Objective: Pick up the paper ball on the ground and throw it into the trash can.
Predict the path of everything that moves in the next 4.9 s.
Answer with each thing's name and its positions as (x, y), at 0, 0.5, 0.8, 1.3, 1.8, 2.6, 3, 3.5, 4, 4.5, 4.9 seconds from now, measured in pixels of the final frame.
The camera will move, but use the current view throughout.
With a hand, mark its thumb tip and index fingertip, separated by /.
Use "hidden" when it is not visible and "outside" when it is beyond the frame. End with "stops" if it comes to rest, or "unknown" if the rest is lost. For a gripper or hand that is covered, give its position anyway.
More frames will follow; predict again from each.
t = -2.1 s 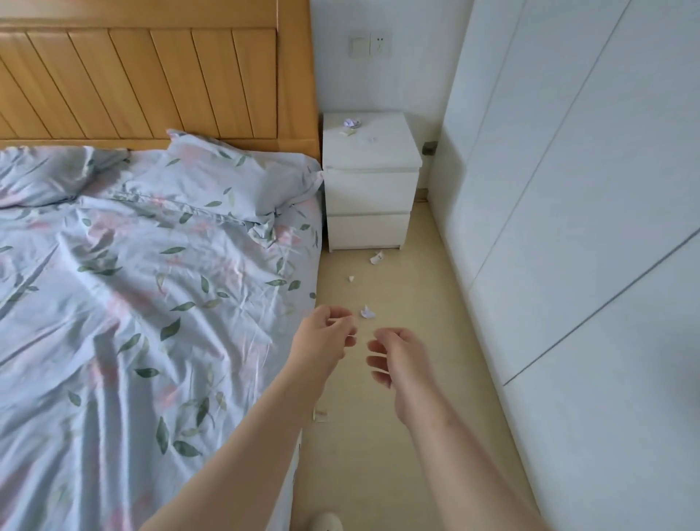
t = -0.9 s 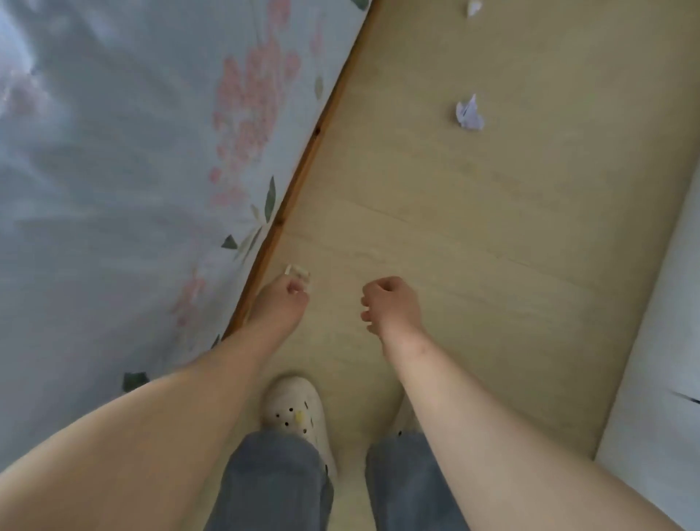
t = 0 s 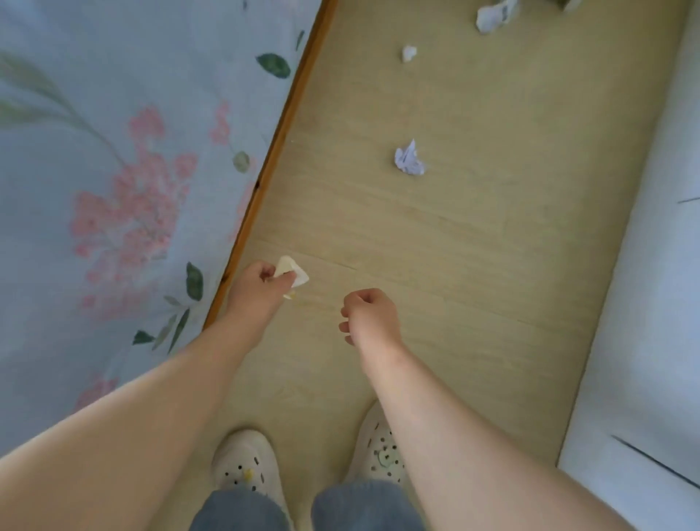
cream paper scrap: (291, 272) (362, 119) (382, 70) (379, 121) hidden hidden hidden hidden hidden hidden hidden
crumpled lavender paper ball: (409, 160) (409, 160) (409, 160) (409, 160) (418, 141) hidden hidden hidden hidden hidden hidden
small white paper ball: (409, 53) (409, 53) (409, 53) (409, 53) (409, 53) (413, 58) (405, 69) outside hidden hidden hidden
crumpled white printed paper: (495, 15) (495, 15) (495, 15) (495, 15) (495, 15) (485, 25) (458, 56) outside hidden hidden hidden
left hand: (293, 272)/(283, 276) (351, 121)/(366, 96) (358, 65)/(387, 55) (379, 110)/(382, 106) (369, 97)/(379, 86) (412, 63)/(411, 46) (407, 67)/(400, 69) outside unknown
right hand: (349, 302)/(343, 302) (466, 124)/(461, 113) (478, 79)/(478, 68) (417, 139)/(411, 111) (419, 169)/(420, 147) (492, 22)/outside (467, 53)/(466, 48) outside unknown

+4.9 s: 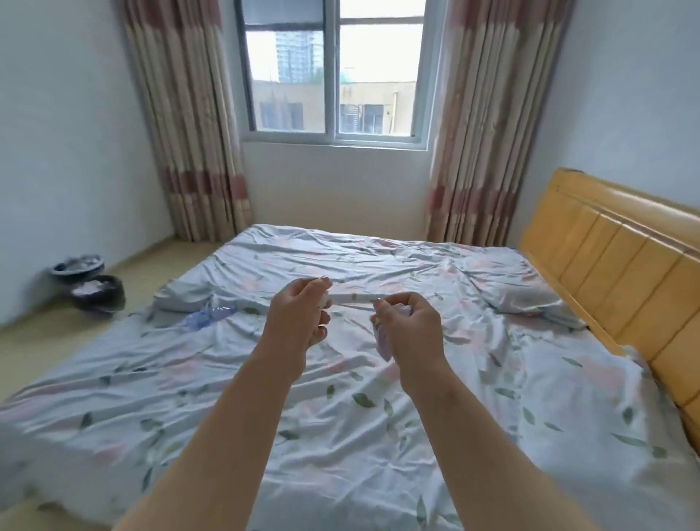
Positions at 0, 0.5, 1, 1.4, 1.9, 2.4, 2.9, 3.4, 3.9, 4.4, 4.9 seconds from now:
small white paper ball: (326, 301) outside outside outside outside outside outside outside outside (25, 191) (54, 233)
crumpled white printed paper: (386, 333) outside outside outside outside outside outside outside (9, 185) (36, 190) (63, 224)
left hand: (331, 281)/(333, 285) outside outside outside outside outside outside outside (6, 189)/(6, 189) (31, 198)/(32, 198) (58, 241)/(58, 240)
right hand: (376, 301)/(380, 304) outside outside outside outside outside outside outside (19, 192)/(18, 192) (47, 200)/(46, 199) (74, 237)/(74, 238)

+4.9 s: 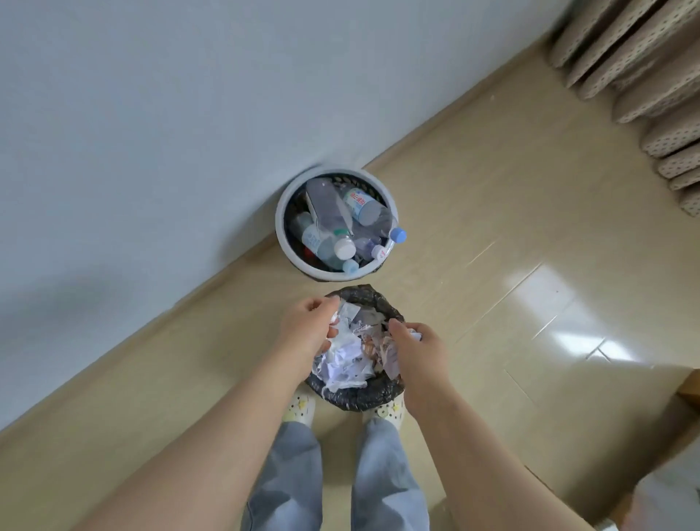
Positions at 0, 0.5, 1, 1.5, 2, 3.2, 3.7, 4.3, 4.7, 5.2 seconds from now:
crumpled white printed paper: (393, 354) (374, 354) hidden hidden hidden hidden hidden hidden hidden hidden
left hand: (335, 297)/(336, 307) (341, 329)/(343, 337) (337, 332)/(337, 337) (314, 271)/(317, 275) outside unknown
right hand: (394, 320)/(393, 328) (368, 334)/(377, 340) (379, 328)/(378, 338) (362, 275)/(356, 277) (187, 15)/(150, 27) unknown

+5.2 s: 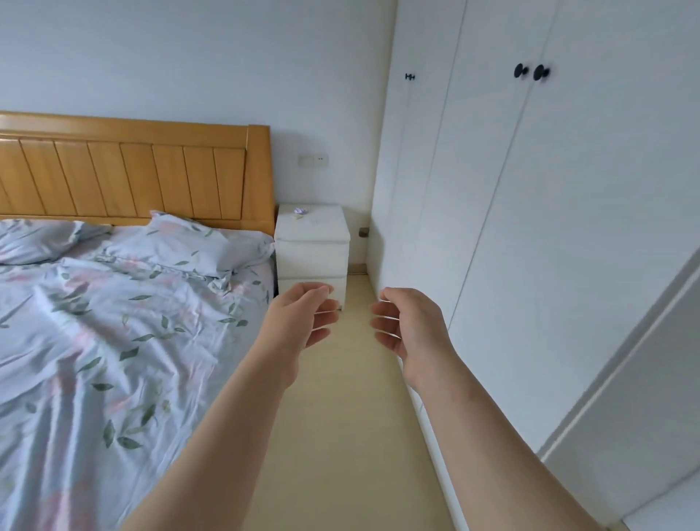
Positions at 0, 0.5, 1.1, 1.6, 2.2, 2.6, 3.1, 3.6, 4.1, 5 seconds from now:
left hand: (323, 290)/(333, 289) (270, 202)/(274, 201) (302, 170)/(304, 171) (298, 166)/(300, 168) (293, 182)/(295, 183) (299, 207)/(297, 208) (297, 222)/(298, 217) (292, 219)/(292, 221) (292, 221)/(289, 217) (294, 215)/(290, 216)
right hand: (381, 294)/(377, 295) (296, 204)/(293, 205) (319, 173)/(317, 174) (313, 171)/(311, 171) (307, 186)/(306, 185) (305, 209)/(305, 210) (304, 228)/(306, 225) (307, 226)/(309, 222) (308, 225)/(308, 229) (307, 221)/(307, 226)

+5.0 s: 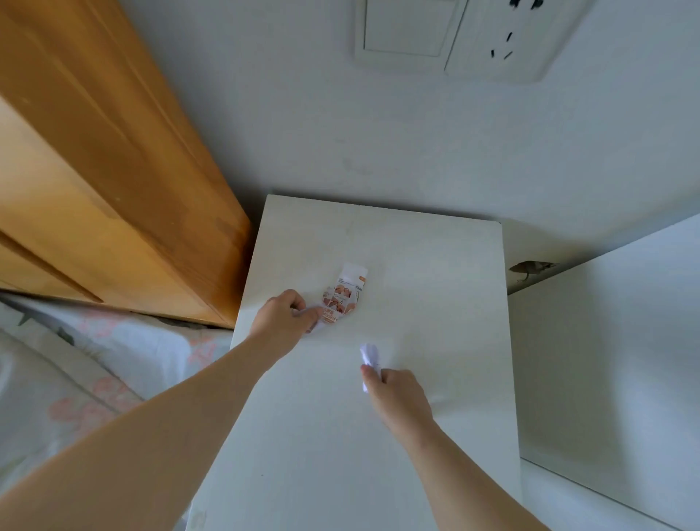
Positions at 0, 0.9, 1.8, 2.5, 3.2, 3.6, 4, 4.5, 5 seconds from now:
small lavender paper scrap: (370, 359) hidden (380, 302) hidden hidden hidden hidden hidden hidden
crumpled lavender paper ball: (312, 319) (306, 310) (214, 238) hidden hidden hidden hidden hidden hidden
orange-and-white printed wrapper: (343, 293) (359, 309) (389, 234) hidden hidden hidden hidden hidden hidden
left hand: (318, 307)/(302, 316) (291, 313)/(303, 298) (236, 238)/(239, 232) unknown
right hand: (367, 364)/(364, 398) (339, 317)/(348, 321) (374, 202)/(379, 232) unknown

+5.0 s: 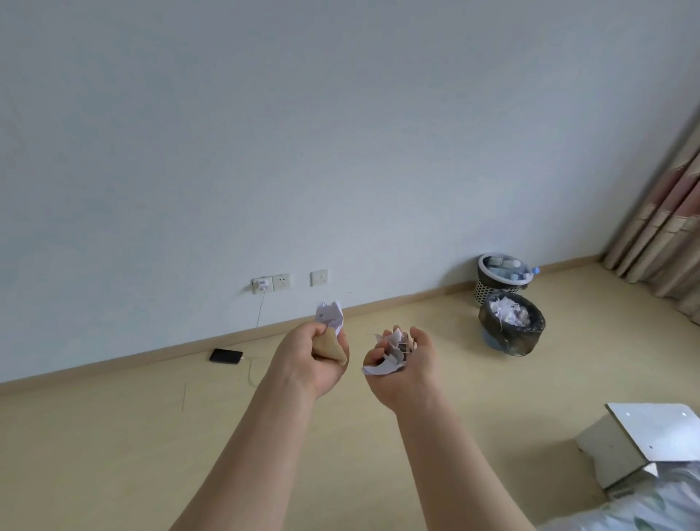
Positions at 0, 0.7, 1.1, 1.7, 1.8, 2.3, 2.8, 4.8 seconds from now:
beige wrapper: (329, 346) (377, 233) (441, 207) (507, 199) (513, 198) (533, 240) (522, 288) (458, 293)
small lavender paper scrap: (383, 367) (412, 240) (474, 212) (533, 201) (540, 199) (565, 240) (541, 292) (476, 296)
crumpled lavender paper ball: (330, 316) (380, 212) (447, 190) (512, 186) (519, 186) (537, 233) (524, 284) hidden
orange-and-white printed wrapper: (399, 345) (423, 236) (483, 209) (541, 198) (548, 195) (570, 235) (540, 286) (473, 287)
trash can with black liner: (512, 323) (512, 323) (512, 323) (512, 323) (512, 323) (512, 323) (512, 323) (458, 293)
left hand: (332, 331)/(332, 318) (381, 220)/(382, 211) (446, 195)/(446, 189) (511, 190)/(512, 188) (518, 190)/(519, 188) (536, 235)/(538, 234) (521, 285)/(524, 283) (461, 301)/(456, 302)
right hand: (399, 326)/(385, 330) (425, 229)/(418, 226) (486, 204)/(480, 202) (543, 198)/(538, 195) (552, 196)/(546, 192) (570, 235)/(565, 233) (541, 281)/(536, 285) (487, 293)/(484, 294)

